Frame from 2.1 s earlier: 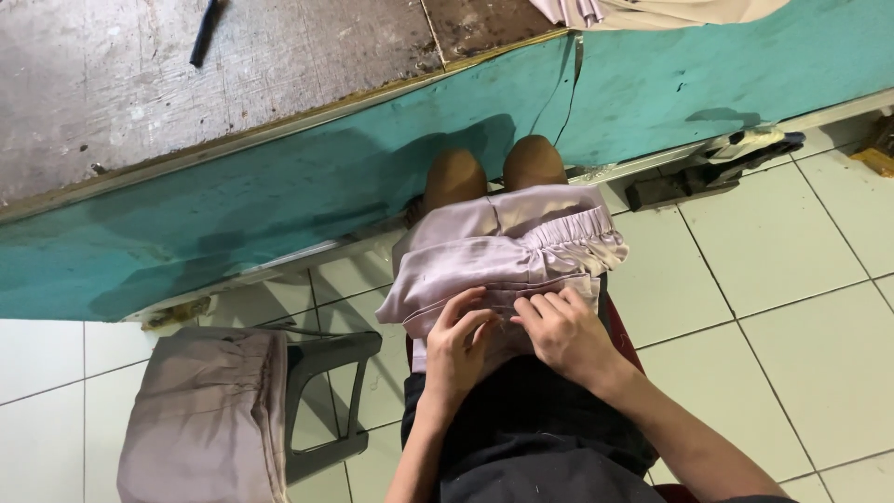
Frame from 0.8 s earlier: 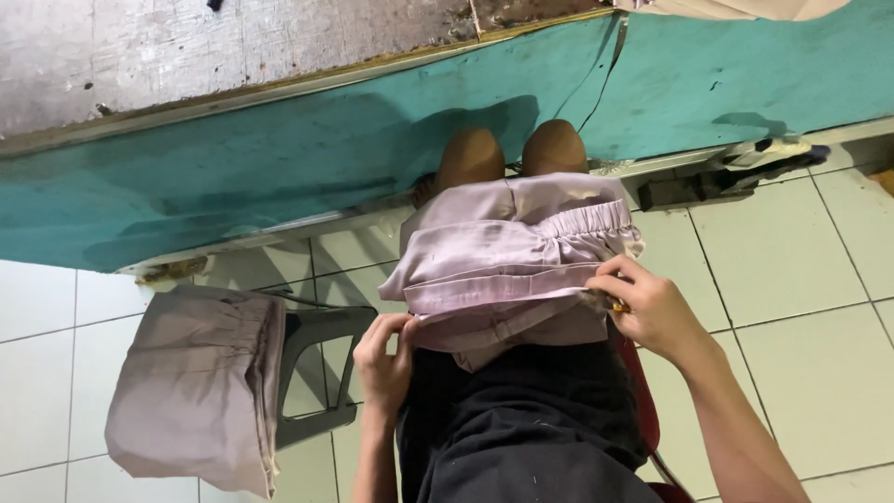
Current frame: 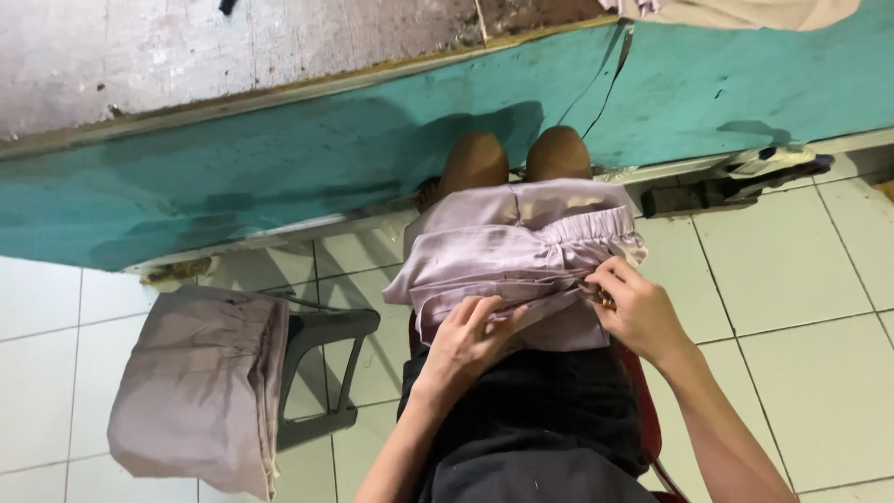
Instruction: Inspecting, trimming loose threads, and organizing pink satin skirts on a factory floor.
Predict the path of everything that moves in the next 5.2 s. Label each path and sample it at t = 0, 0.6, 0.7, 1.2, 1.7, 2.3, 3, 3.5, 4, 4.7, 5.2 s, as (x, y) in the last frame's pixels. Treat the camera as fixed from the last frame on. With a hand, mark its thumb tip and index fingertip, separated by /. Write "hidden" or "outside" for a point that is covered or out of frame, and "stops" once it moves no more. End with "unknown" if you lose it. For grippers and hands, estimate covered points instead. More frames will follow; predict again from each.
small yellow thread snips: (601, 296) (575, 293) (559, 302) (572, 299) (585, 297) (578, 296) (576, 293) (518, 304) (506, 296) (490, 302) (496, 299)
left hand: (506, 318)/(525, 312) (485, 287)/(492, 292) (485, 284)/(490, 290) (487, 287)/(489, 292) (448, 273)/(452, 276) (501, 302)/(498, 291) (484, 292)/(478, 294) (484, 292)/(478, 292) (475, 288)/(471, 289) (461, 288)/(460, 291) (460, 287)/(459, 292)
right hand: (591, 297)/(586, 285) (568, 305)/(574, 282) (547, 315)/(554, 292) (513, 312)/(515, 298) (578, 301)/(580, 284) (570, 299)/(571, 285) (563, 298)/(569, 286) (515, 319)/(523, 301) (506, 309)/(516, 292) (492, 315)/(496, 295) (502, 310)/(507, 296)

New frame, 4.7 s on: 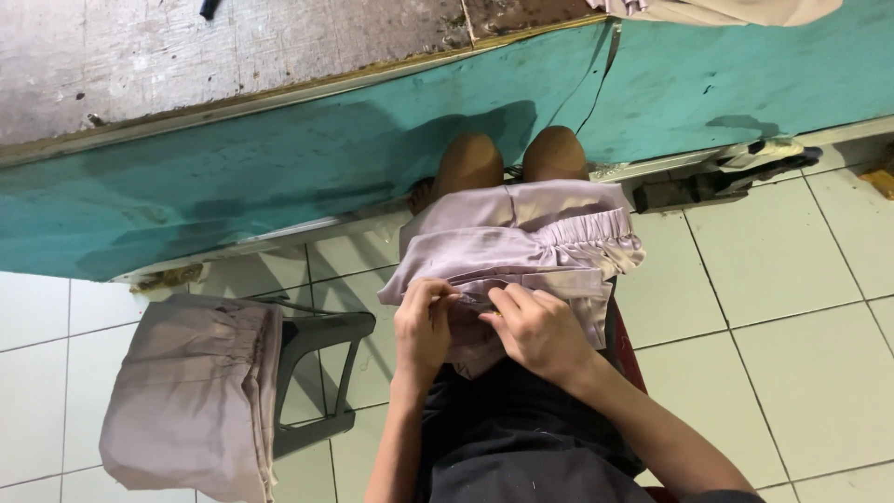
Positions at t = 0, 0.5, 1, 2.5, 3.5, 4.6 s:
small yellow thread snips: (483, 303) (489, 300) (574, 346) (600, 309) (609, 316) (623, 295)
left hand: (453, 289)/(453, 292) (453, 288)/(451, 294) (410, 281)/(413, 284) (426, 339)/(421, 322) (430, 352)/(414, 347) (432, 314)/(413, 294)
right hand: (486, 316)/(489, 295) (495, 311)/(500, 297) (579, 348)/(561, 312) (583, 309)/(578, 296) (593, 326)/(590, 321) (591, 298)/(591, 279)

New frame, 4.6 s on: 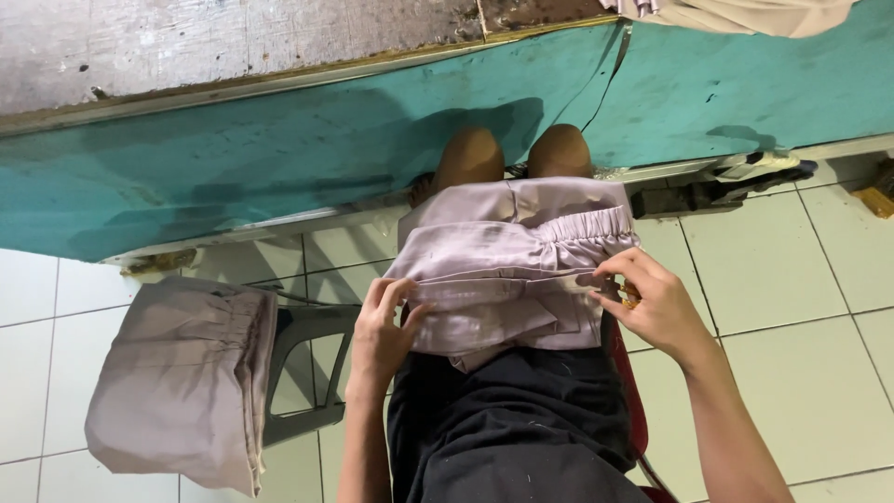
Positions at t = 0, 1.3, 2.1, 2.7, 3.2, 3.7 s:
pink satin skirts with gathered waistband: (511, 267) (515, 268) (521, 274) (512, 282) (512, 282) (501, 288)
small yellow thread snips: (623, 293) (648, 248) (643, 252) (637, 259) (631, 258) (611, 252)
left hand: (433, 305)/(415, 285) (461, 269)/(448, 236) (421, 278)/(425, 249) (402, 285)/(392, 278) (428, 271)/(414, 273) (429, 277)/(412, 283)
right hand: (592, 296)/(592, 277) (622, 251)/(631, 230) (622, 252)/(639, 245) (595, 252)/(609, 248) (589, 253)/(603, 246) (574, 261)/(594, 260)

